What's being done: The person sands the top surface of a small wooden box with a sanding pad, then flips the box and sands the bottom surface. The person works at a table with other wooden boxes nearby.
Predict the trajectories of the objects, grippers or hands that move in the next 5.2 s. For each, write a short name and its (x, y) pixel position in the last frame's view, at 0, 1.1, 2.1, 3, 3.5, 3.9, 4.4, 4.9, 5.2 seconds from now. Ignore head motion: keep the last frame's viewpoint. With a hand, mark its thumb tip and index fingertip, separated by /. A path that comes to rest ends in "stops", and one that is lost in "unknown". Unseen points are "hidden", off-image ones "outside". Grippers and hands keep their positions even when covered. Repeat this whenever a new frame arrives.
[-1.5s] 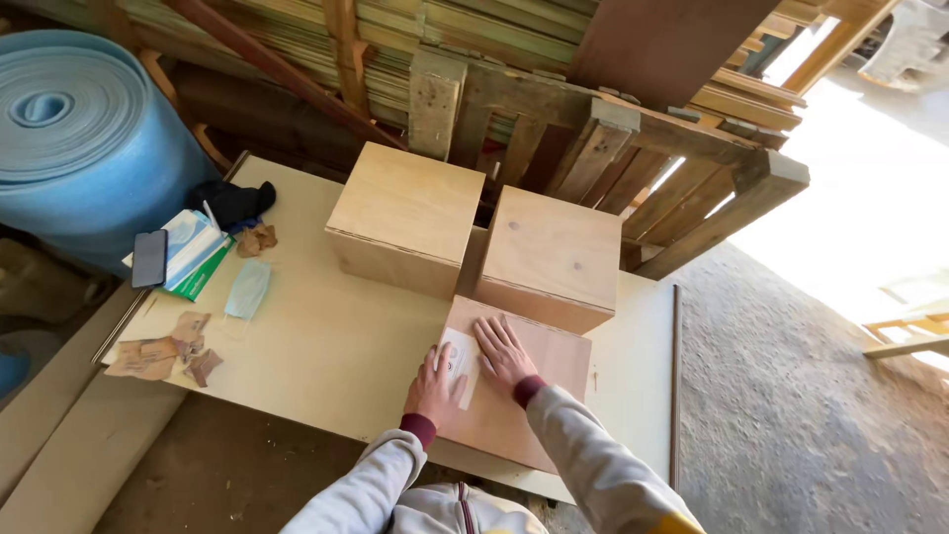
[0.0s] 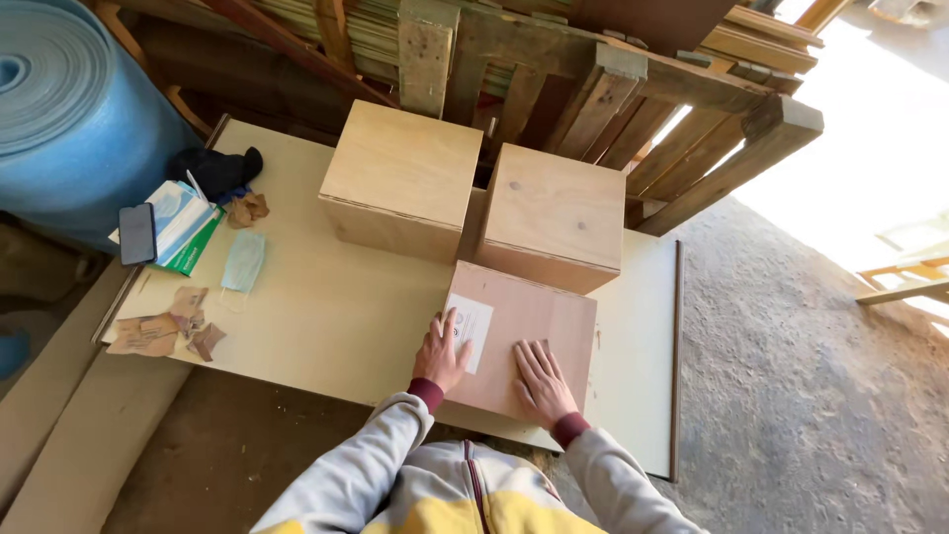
left hand: (470, 340)/(455, 306) (467, 345)/(452, 307) (466, 345)/(461, 315) (539, 429)/(534, 384) (463, 371)/(459, 342) (509, 401)/(507, 369) (459, 381)/(459, 350) (517, 414)/(516, 379) (519, 422)/(528, 388)
right hand: (515, 383)/(513, 347) (491, 342)/(493, 311) (492, 314)/(508, 285) (540, 348)/(554, 323) (539, 356)/(554, 328) (541, 359)/(555, 329) (543, 361)/(557, 330) stops

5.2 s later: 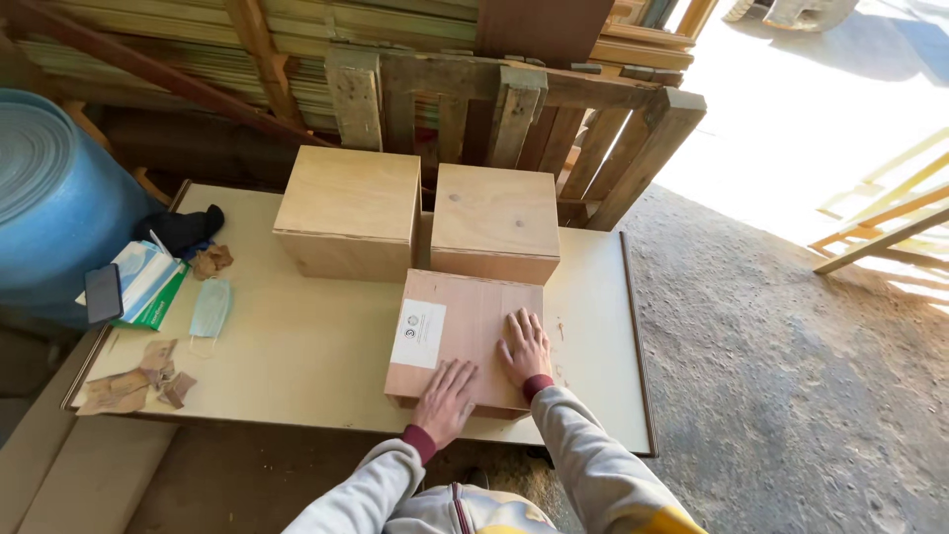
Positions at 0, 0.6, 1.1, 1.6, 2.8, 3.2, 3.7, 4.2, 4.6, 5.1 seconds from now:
left hand: (478, 400)/(481, 365) (463, 398)/(451, 360) (473, 404)/(468, 364) (456, 392)/(446, 355) (494, 398)/(489, 360) (448, 395)/(440, 358) (463, 387)/(453, 352) (456, 394)/(448, 357) (437, 385)/(425, 349) (506, 397)/(502, 364)
right hand: (501, 340)/(509, 313) (502, 338)/(515, 311) (514, 331)/(521, 313) (510, 332)/(527, 311) (595, 337)/(564, 355) (573, 318)/(552, 339) (566, 321)/(564, 329) (581, 318)/(556, 338) (539, 327)/(541, 339) (538, 329)/(538, 341)

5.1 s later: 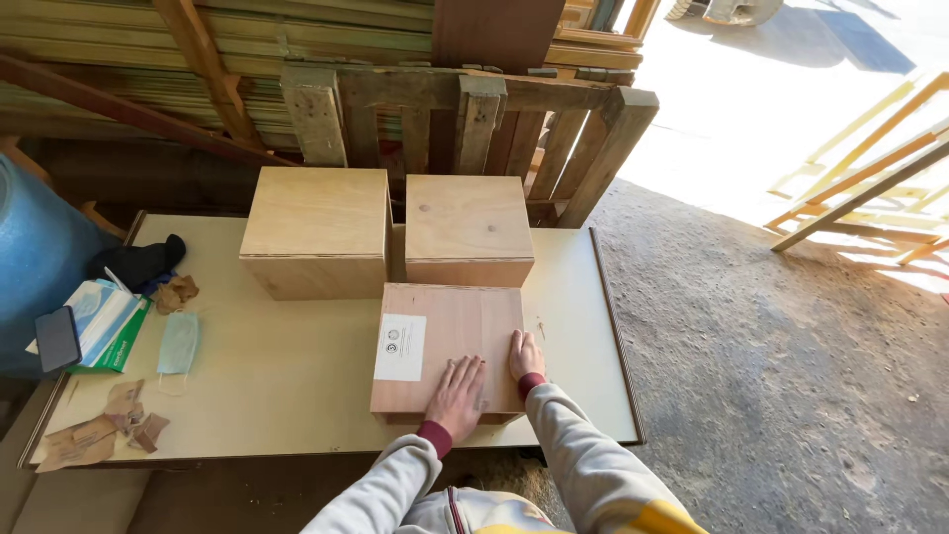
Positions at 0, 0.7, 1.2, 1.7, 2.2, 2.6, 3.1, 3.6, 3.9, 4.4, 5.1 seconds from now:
left hand: (491, 398)/(484, 365) (439, 385)/(423, 352) (478, 385)/(470, 351) (437, 316)/(428, 287) (465, 393)/(467, 362) (424, 299)/(416, 269) (455, 352)/(457, 322) (460, 343)/(462, 309) (460, 305)/(460, 273) (472, 406)/(477, 368) (473, 328)/(472, 300)

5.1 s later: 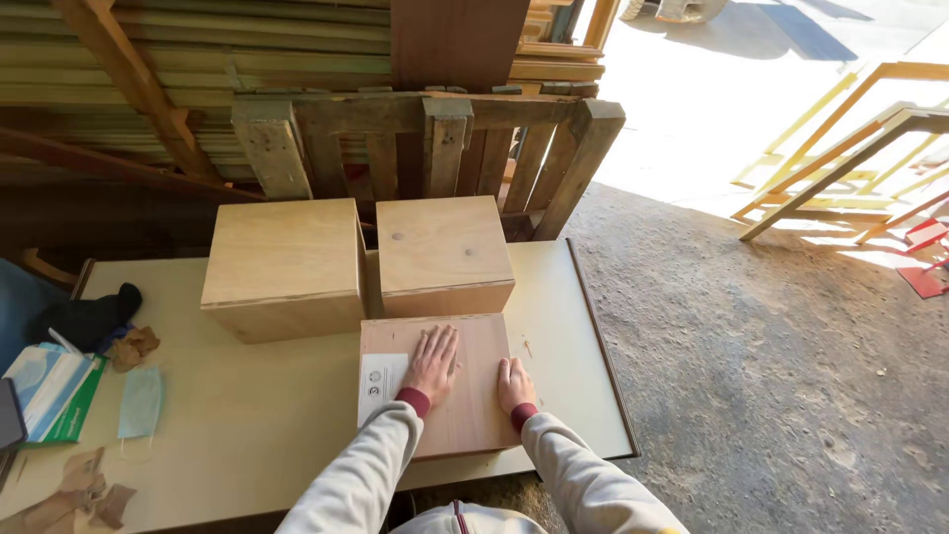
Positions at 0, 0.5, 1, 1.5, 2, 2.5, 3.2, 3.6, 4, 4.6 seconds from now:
left hand: (462, 361)/(458, 331) (450, 423)/(450, 390) (449, 351)/(438, 322) (478, 427)/(487, 391) (441, 348)/(433, 315) (475, 401)/(482, 368) (436, 344)/(428, 314) (482, 408)/(488, 375) (432, 360)/(435, 332) (482, 377)/(486, 347)

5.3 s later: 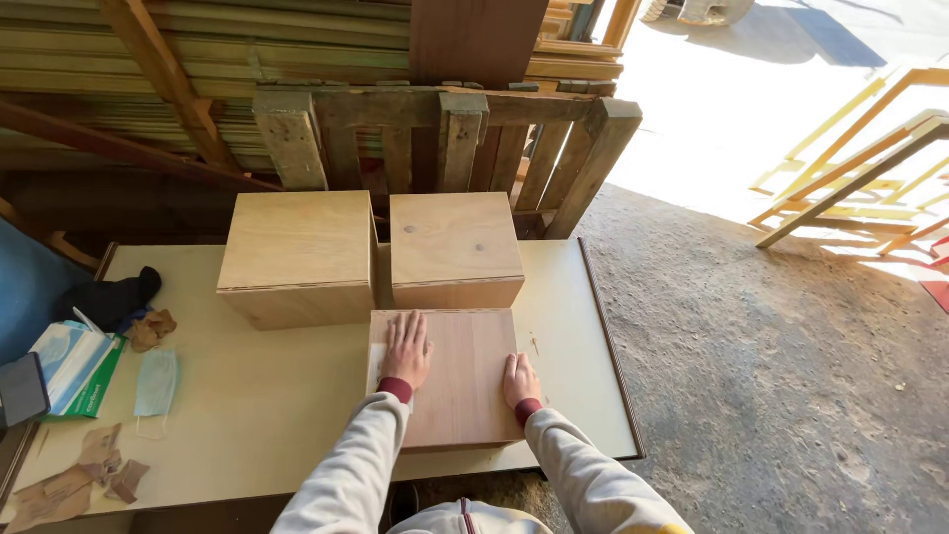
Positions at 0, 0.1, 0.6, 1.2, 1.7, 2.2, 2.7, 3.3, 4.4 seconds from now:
left hand: (432, 340)/(425, 312) (446, 343)/(444, 315) (464, 359)/(470, 332) (453, 350)/(448, 322) (472, 400)/(474, 369) (453, 406)/(446, 377) (497, 435)/(496, 404) (435, 417)/(430, 386) (377, 371)/(368, 350)
right hand: (512, 352)/(511, 365) (511, 353)/(510, 365) (513, 352)/(512, 364) (513, 352)/(512, 363) (513, 349)/(513, 361) (513, 349)/(511, 358) (514, 347)/(513, 357) (514, 348)/(514, 359) (517, 375)/(522, 372)

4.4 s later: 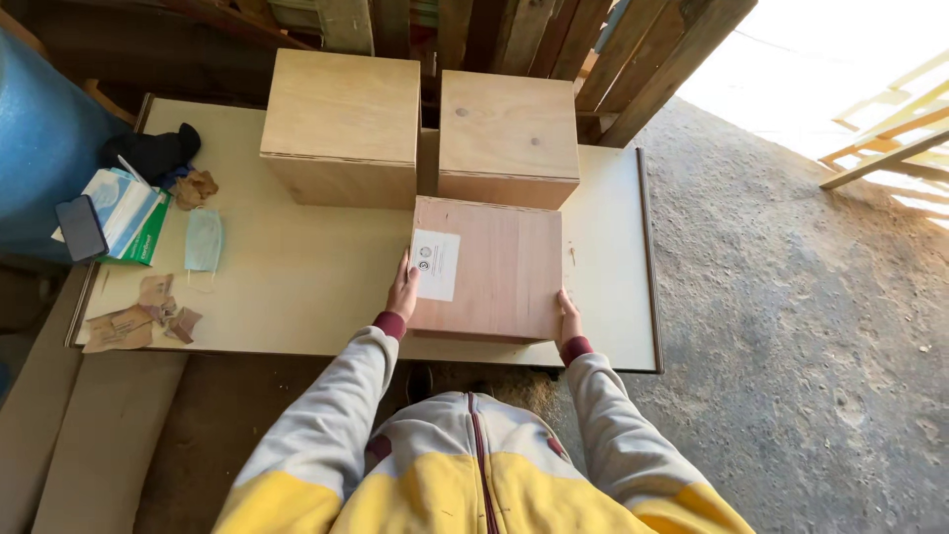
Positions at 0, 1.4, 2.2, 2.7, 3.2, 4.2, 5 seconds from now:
pinkish wooden box with white label: (486, 270) (468, 267) (448, 260) (455, 265) (466, 272) (466, 260) (466, 260)
small sanding pad: hidden hidden hidden hidden hidden (401, 295) (414, 233)
left hand: (416, 262)/(407, 240) (371, 280)/(375, 260) (402, 244)/(403, 222) (391, 250)/(394, 226) (401, 249)/(408, 228) (438, 316)/(426, 279) (444, 266)/(435, 229)
right hand: (557, 285)/(559, 283) (507, 305)/(518, 270) (517, 282)/(499, 290) (520, 292)/(507, 287) (525, 292)/(519, 282) (501, 237)/(540, 218) (499, 225)/(537, 206)

